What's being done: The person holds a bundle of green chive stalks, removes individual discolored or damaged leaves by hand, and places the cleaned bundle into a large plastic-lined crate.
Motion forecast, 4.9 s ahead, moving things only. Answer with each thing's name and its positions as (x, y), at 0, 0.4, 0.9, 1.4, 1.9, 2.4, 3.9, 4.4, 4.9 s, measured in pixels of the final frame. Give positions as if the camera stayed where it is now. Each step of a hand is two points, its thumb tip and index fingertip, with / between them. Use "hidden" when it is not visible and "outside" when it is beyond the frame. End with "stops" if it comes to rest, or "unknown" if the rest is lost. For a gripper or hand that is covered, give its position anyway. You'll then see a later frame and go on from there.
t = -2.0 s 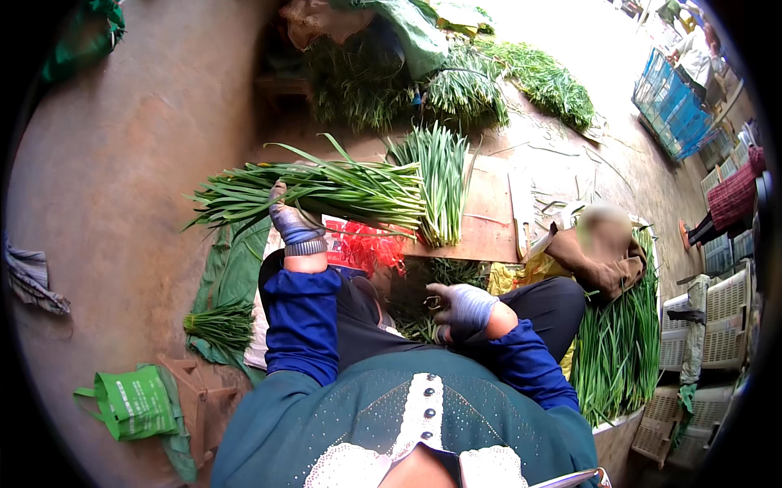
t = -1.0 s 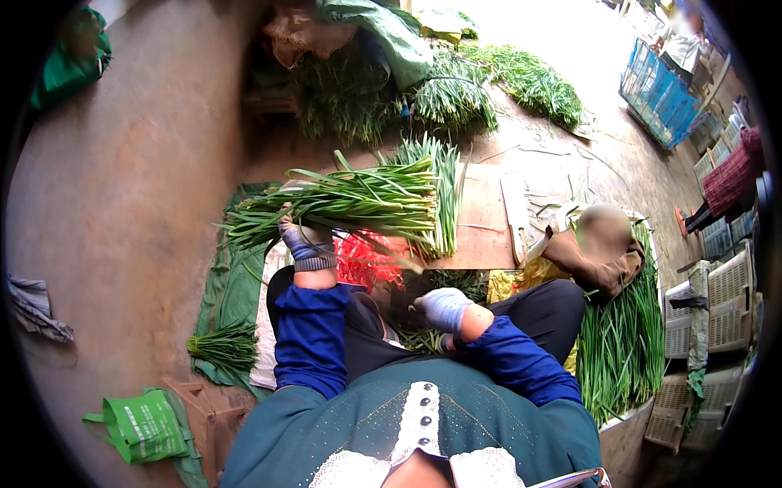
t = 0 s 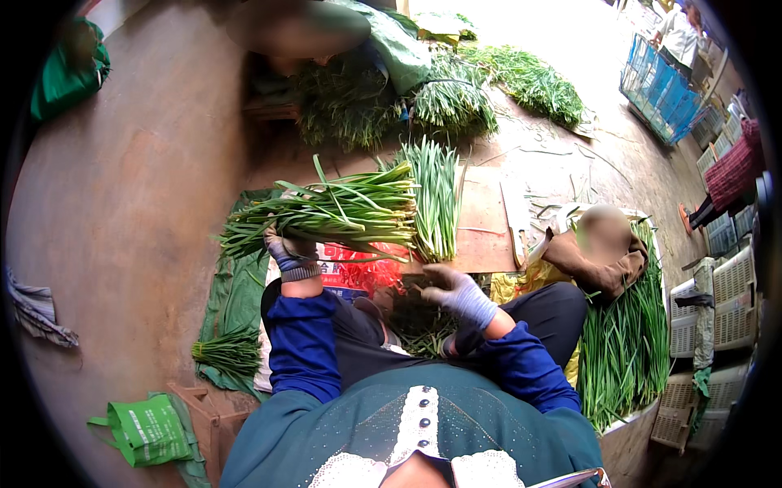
bundle of green chives: (323, 213) (328, 216) (308, 209) (310, 214) (331, 206) (359, 212) (360, 222) (359, 218) (367, 214)
left hand: (272, 215)/(284, 197) (274, 212)/(291, 194) (252, 214)/(267, 197) (273, 205)/(284, 194) (342, 218)/(363, 204) (361, 212)/(380, 206) (337, 204)/(349, 196) (335, 206)/(348, 194) (362, 206)/(375, 202)
right hand: (425, 291)/(423, 271) (423, 253)/(423, 252) (409, 281)/(412, 277) (443, 291)/(441, 284) (408, 277)/(409, 230) (481, 220)/(465, 200) (440, 265)/(444, 242) (444, 264)/(443, 244) (432, 254)/(433, 245)

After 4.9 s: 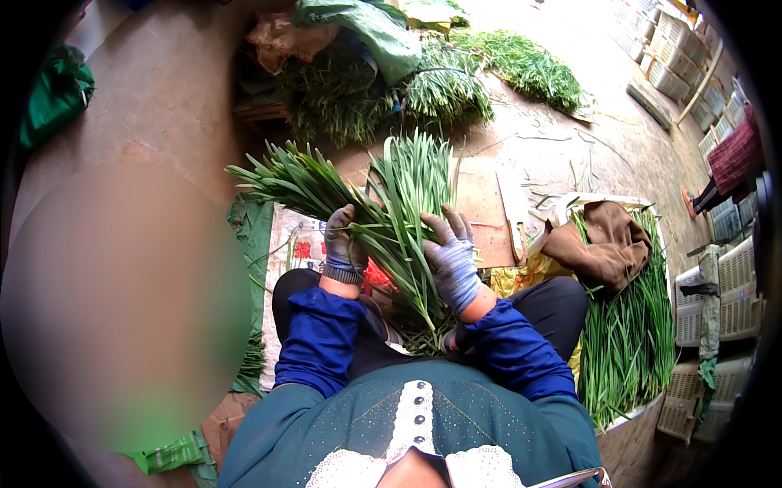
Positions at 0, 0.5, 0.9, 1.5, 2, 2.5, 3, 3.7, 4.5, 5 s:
bundle of green chives: (354, 217) (346, 222) (329, 223) (326, 222) (360, 200) (359, 229) (362, 232) (359, 238) (347, 239) (348, 233)
left hand: (349, 209)/(363, 203) (322, 206)/(331, 197) (278, 213)/(290, 199) (320, 229)/(326, 203) (361, 207)/(378, 194) (337, 205)/(350, 201) (327, 213)/(326, 200) (312, 206)/(310, 199) (293, 207)/(300, 200) (295, 205)/(299, 201)
right hand: (425, 255)/(424, 246) (454, 261)/(450, 235) (523, 238)/(512, 233) (410, 287)/(410, 232) (401, 265)/(402, 221) (442, 267)/(451, 218) (459, 273)/(473, 217) (457, 268)/(462, 243) (432, 279)/(433, 264) (437, 267)/(432, 257)

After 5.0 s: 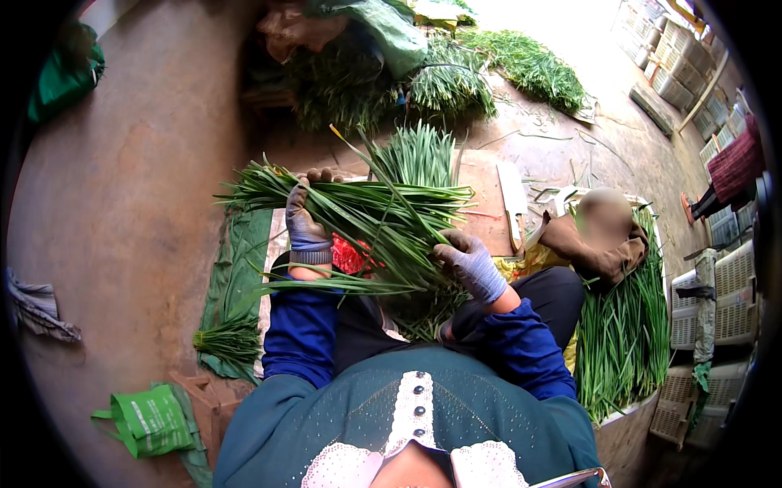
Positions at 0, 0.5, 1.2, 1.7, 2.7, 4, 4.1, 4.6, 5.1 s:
bundle of green chives: (352, 212) (348, 211) (321, 206) (337, 200) (338, 205) (317, 210) (318, 209) (330, 216) (367, 192)
left hand: (302, 182)/(306, 178) (295, 183)/(304, 177) (250, 194)/(257, 184) (277, 184)/(287, 180) (268, 185)/(274, 178) (280, 187)/(282, 180) (282, 188)/(283, 179) (311, 194)/(313, 182) (357, 175)/(359, 168)
right hand: (437, 248)/(432, 239) (443, 249)/(436, 241) (461, 303)/(456, 291) (420, 223)/(420, 200) (462, 291)/(455, 277) (493, 264)/(493, 260) (468, 286)/(467, 273) (437, 261)/(456, 199) (386, 248)/(399, 202)

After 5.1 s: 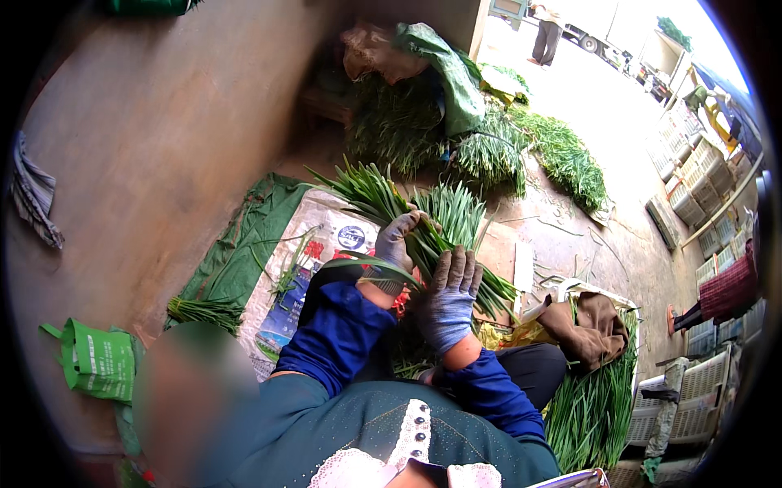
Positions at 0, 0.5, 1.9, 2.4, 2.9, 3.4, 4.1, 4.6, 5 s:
bundle of green chives: (418, 234) (430, 233) (421, 243) (404, 249) (386, 245) (392, 249) (413, 233) (427, 253) (416, 249)
left hand: (414, 217)/(416, 211) (452, 240)/(453, 228) (423, 235)/(427, 218) (393, 227)/(395, 209) (365, 219)/(367, 201) (373, 220)/(376, 206) (423, 246)/(432, 238) (430, 249)/(436, 231) (397, 232)/(406, 211)
right hand: (417, 289)/(445, 252) (444, 280)/(457, 258) (507, 289)/(493, 283) (498, 291)/(491, 289) (477, 299)/(484, 281) (476, 289)/(473, 290) (420, 301)/(443, 257) (477, 273)/(474, 270) (540, 282)/(540, 279)

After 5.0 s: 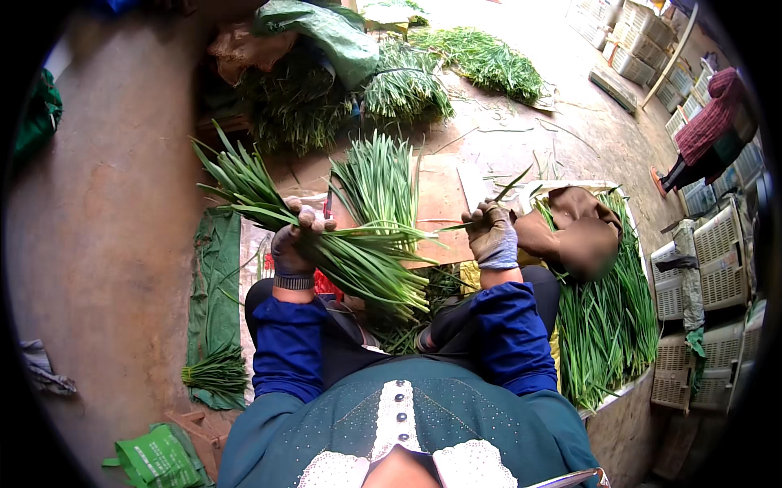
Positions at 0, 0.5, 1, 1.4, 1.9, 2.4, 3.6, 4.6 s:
bundle of green chives: (324, 238) (322, 225) (373, 220) (380, 231) (372, 212) (370, 214) (367, 230) (353, 226)
left hand: (295, 231)/(296, 204) (319, 218)/(325, 205) (384, 223)/(379, 206) (366, 225)/(390, 217) (362, 218)/(390, 210) (376, 227)/(384, 206) (359, 220)/(370, 199) (348, 216)/(352, 196)
right hand: (491, 204)/(490, 201) (397, 286)/(418, 225) (384, 267)/(381, 255) (393, 242)/(386, 248) (389, 247)/(400, 223) (391, 243)/(397, 218) (446, 155)/(442, 144) (394, 264)/(388, 247)

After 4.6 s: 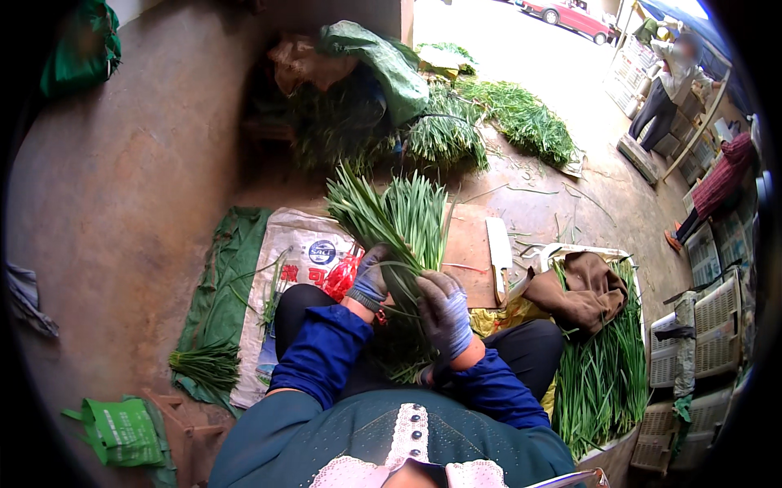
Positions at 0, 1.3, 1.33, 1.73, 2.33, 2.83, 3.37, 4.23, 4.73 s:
bundle of green chives: (391, 256) (392, 252) (392, 252) (396, 252) (399, 255) (410, 256) (409, 250) (406, 265) (385, 259)
left hand: (386, 246)/(391, 229) (390, 245)/(406, 239) (391, 246)/(408, 240) (402, 250)/(416, 246) (408, 253)/(420, 250) (415, 262)/(428, 258) (415, 260)/(426, 260) (403, 250)/(409, 232) (368, 247)/(379, 232)
right hand: (425, 297)/(424, 280) (429, 296)/(431, 284) (428, 298)/(431, 285) (424, 303)/(430, 284) (427, 295)/(433, 289) (426, 289)/(434, 278) (427, 276)/(430, 275) (477, 260)/(473, 262) (462, 305)/(461, 303)

